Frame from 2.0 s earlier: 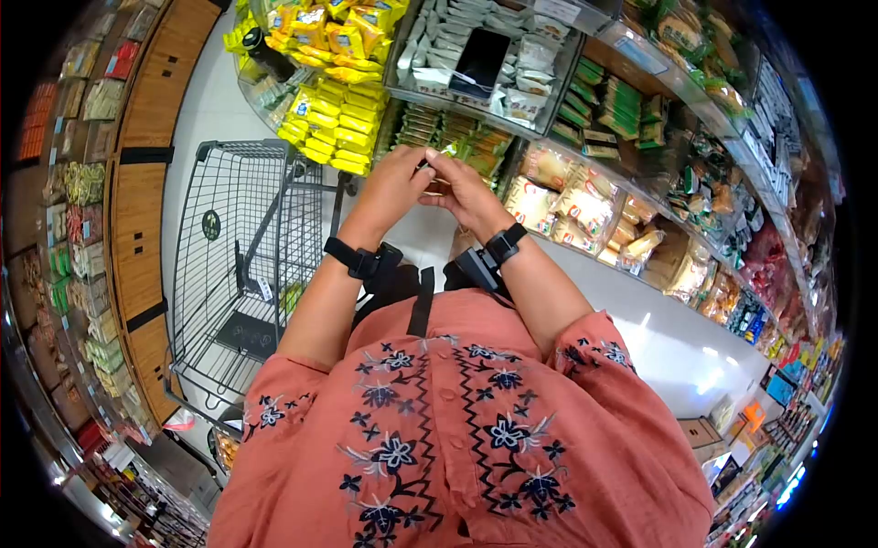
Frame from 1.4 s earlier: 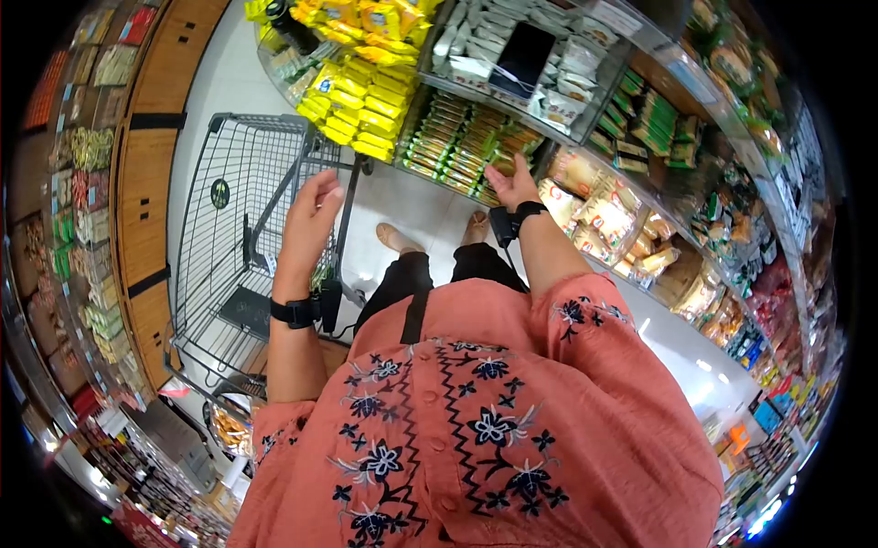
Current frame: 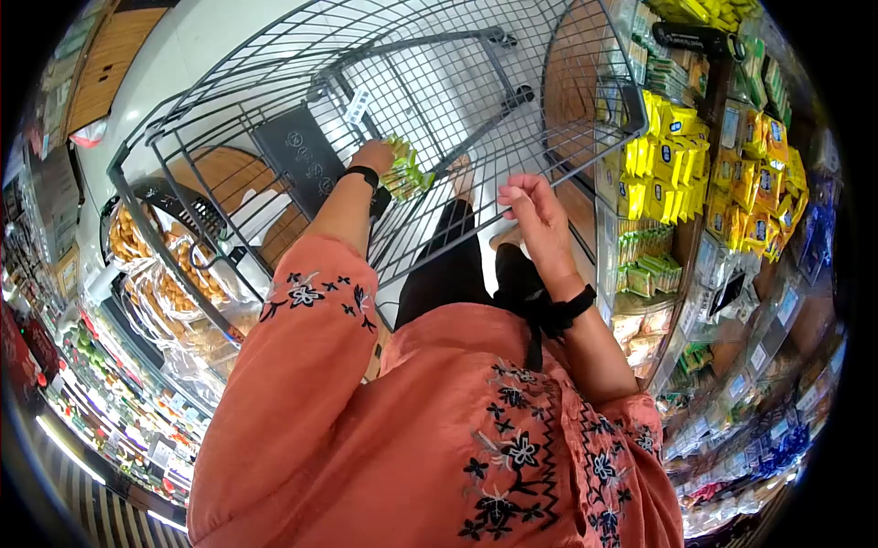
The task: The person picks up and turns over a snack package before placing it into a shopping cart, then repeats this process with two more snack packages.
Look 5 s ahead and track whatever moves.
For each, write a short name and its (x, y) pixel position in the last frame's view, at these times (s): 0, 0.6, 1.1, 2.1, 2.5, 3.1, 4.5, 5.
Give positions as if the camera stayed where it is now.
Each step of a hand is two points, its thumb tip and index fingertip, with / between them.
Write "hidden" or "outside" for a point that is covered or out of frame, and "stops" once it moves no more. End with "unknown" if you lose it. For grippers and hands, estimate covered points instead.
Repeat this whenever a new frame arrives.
green and yellow cracker packet: (394, 151) (392, 150) (393, 148) (665, 283) (687, 332) (684, 343) hidden hidden
left hand: (386, 155)/(385, 155) (381, 153)/(375, 150) (389, 153)/(384, 147) (658, 290)/(671, 245) (694, 334)/(693, 308) (683, 346)/(682, 328) (582, 243)/(563, 209) (392, 117)/(388, 122)
right hand: (514, 191)/(509, 185) (518, 188)/(510, 182) (519, 187)/(511, 181) (676, 309)/(666, 282) (688, 340)/(682, 335) (682, 351)/(676, 351) (649, 274)/(650, 268) (577, 228)/(573, 215)

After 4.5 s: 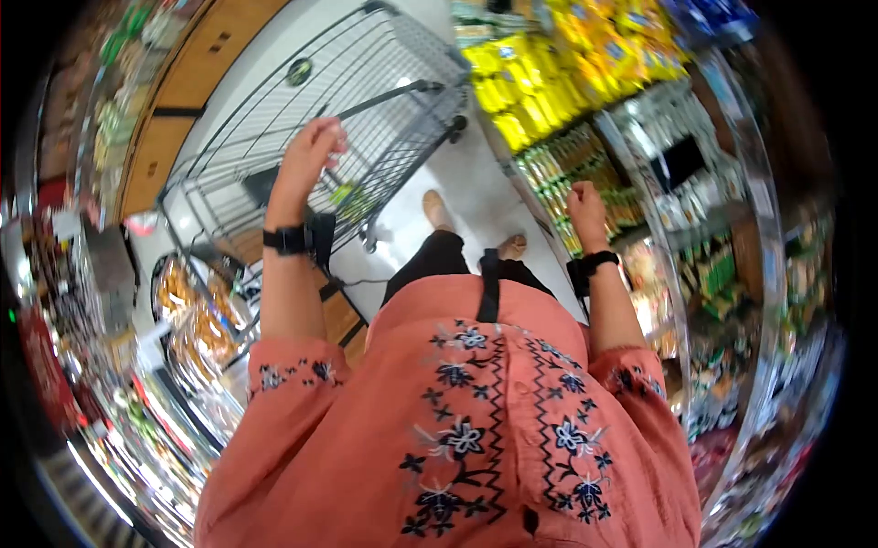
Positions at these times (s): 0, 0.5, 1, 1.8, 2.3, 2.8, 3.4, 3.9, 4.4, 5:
green and yellow cracker packet: hidden hidden (341, 186) (343, 187) (318, 120) (371, 103) (502, 155) (539, 181) (571, 211) (587, 226)
left hand: (335, 128)/(339, 124) (300, 144)/(304, 150) (330, 183)/(333, 187) (337, 186)/(333, 184) (306, 123)/(313, 126) (349, 104)/(358, 100) (478, 129)/(487, 131) (530, 155)/(532, 156) (562, 208)/(559, 194) (587, 230)/(594, 221)
right hand: (571, 193)/(574, 189) (382, 141)/(381, 136) (350, 148)/(351, 143) (354, 147)/(356, 142) (347, 135)/(349, 133) (397, 104)/(397, 104) (541, 161)/(530, 155) (576, 189)/(565, 179) (590, 231)/(583, 221) (595, 251)/(587, 246)

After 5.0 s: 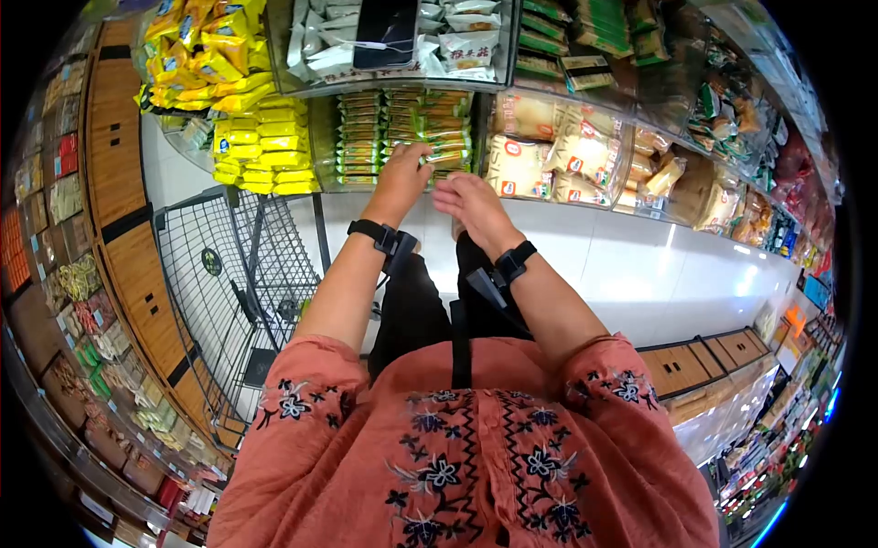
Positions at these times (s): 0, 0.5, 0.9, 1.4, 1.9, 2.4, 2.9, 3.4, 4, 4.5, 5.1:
left hand: (430, 167)/(427, 150) (433, 96)/(410, 80) (443, 112)/(430, 98) (443, 90)/(424, 74) (445, 95)/(429, 85) (457, 105)/(442, 90) (446, 113)/(432, 113) (441, 120)/(425, 117) (441, 143)/(424, 145) (442, 146)/(418, 137) (410, 150)/(395, 141)
right hand: (453, 177)/(447, 178) (448, 153)/(440, 163) (453, 148)/(440, 159) (450, 138)/(441, 151) (455, 141)/(445, 149) (457, 136)/(446, 139) (459, 137)/(442, 145) (454, 144)/(443, 147) (458, 146)/(441, 152) (454, 156)/(444, 160) (455, 163)/(448, 166)

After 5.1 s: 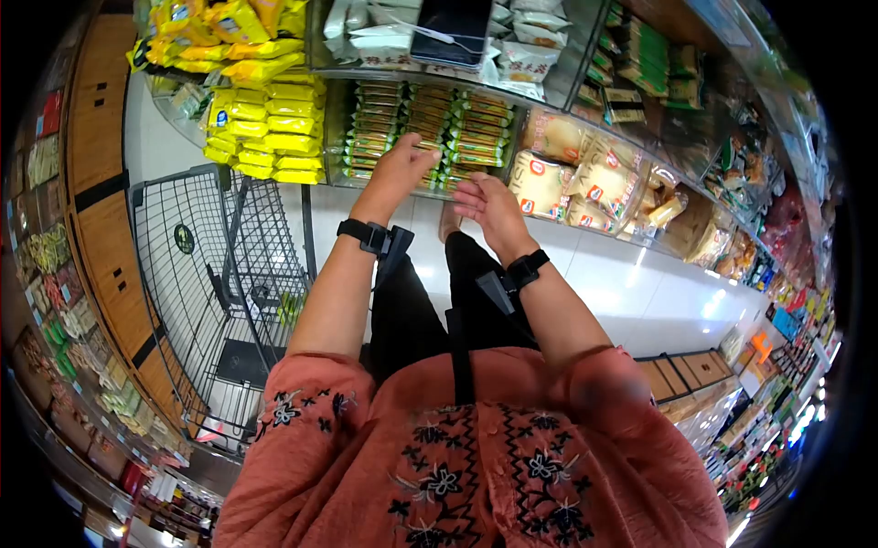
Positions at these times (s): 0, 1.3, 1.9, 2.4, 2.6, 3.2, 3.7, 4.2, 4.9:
green and yellow cracker packet: hidden hidden (280, 308) (282, 304) (279, 305) (214, 300) (170, 330) (217, 322) (343, 263)
left hand: (438, 154)/(418, 140) (129, 331)/(133, 315) (274, 310)/(272, 312) (286, 311)/(282, 306) (277, 309)/(277, 308) (209, 312)/(214, 302) (165, 349)/(167, 329) (195, 351)/(199, 317) (318, 278)/(318, 255)
right hand: (481, 174)/(470, 175) (282, 261)/(287, 266) (192, 316)/(199, 319) (188, 309)/(196, 312) (191, 308)/(197, 311) (191, 309)/(196, 311) (168, 326)/(175, 314) (229, 316)/(227, 305) (375, 267)/(370, 255)

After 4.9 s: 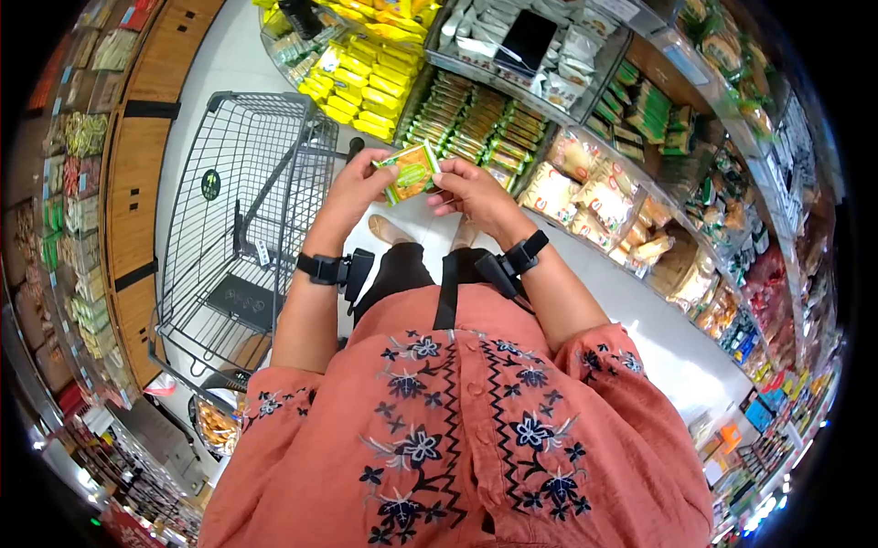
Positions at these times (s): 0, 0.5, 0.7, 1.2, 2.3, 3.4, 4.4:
green and yellow cracker packet: (410, 173) (466, 155) (475, 158) (463, 142) stops
green and yellow cracker packet: hidden hidden hidden hidden hidden (292, 259) (247, 173)
left hand: (395, 168)/(394, 160) (458, 152)/(454, 144) (469, 152)/(466, 144) (458, 134)/(455, 126) (192, 195)/(197, 197) (289, 257)/(289, 263) (245, 201)/(238, 179)
right hand: (437, 176)/(431, 174) (501, 188)/(493, 186) (509, 189)/(501, 189) (507, 186)/(499, 187) (329, 174)/(327, 175) (253, 211)/(251, 206) (259, 144)/(256, 160)

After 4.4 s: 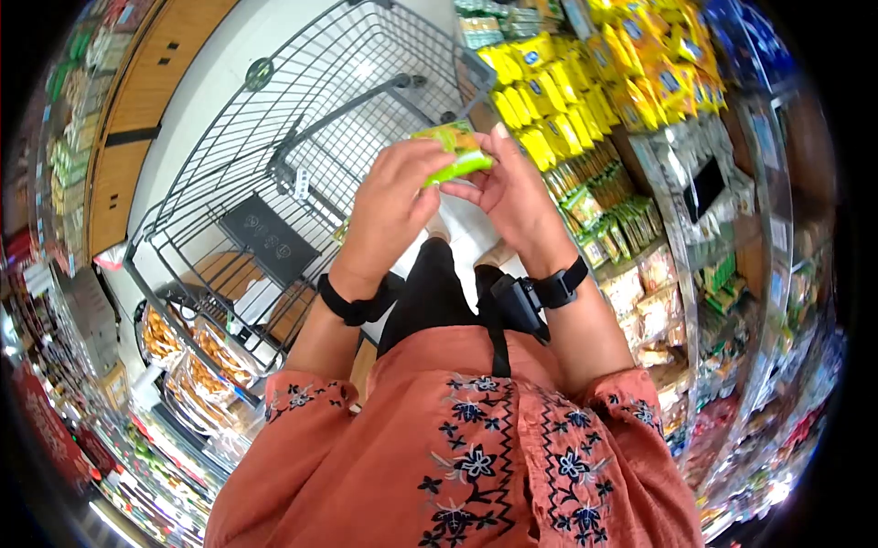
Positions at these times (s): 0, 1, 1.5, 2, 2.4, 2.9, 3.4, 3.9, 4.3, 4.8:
green and yellow cracker packet: (451, 151) (609, 239) (600, 249) (596, 260) (595, 263) (590, 211) stops
left hand: (432, 187)/(448, 158) (595, 242)/(589, 228) (593, 240)/(583, 225) (603, 245)/(593, 240) (605, 247)/(594, 238) (589, 202)/(579, 193) (598, 191)/(584, 174) (271, 113)/(270, 115) (329, 203)/(323, 209) (351, 224)/(341, 217)
right hand: (498, 131)/(461, 135) (621, 255)/(622, 254) (612, 260)/(609, 256) (613, 256)/(606, 249) (612, 260)/(605, 255) (623, 259)/(615, 250) (605, 257)/(597, 251) (485, 200)/(476, 197) (364, 186)/(361, 179) (355, 183)/(354, 177)

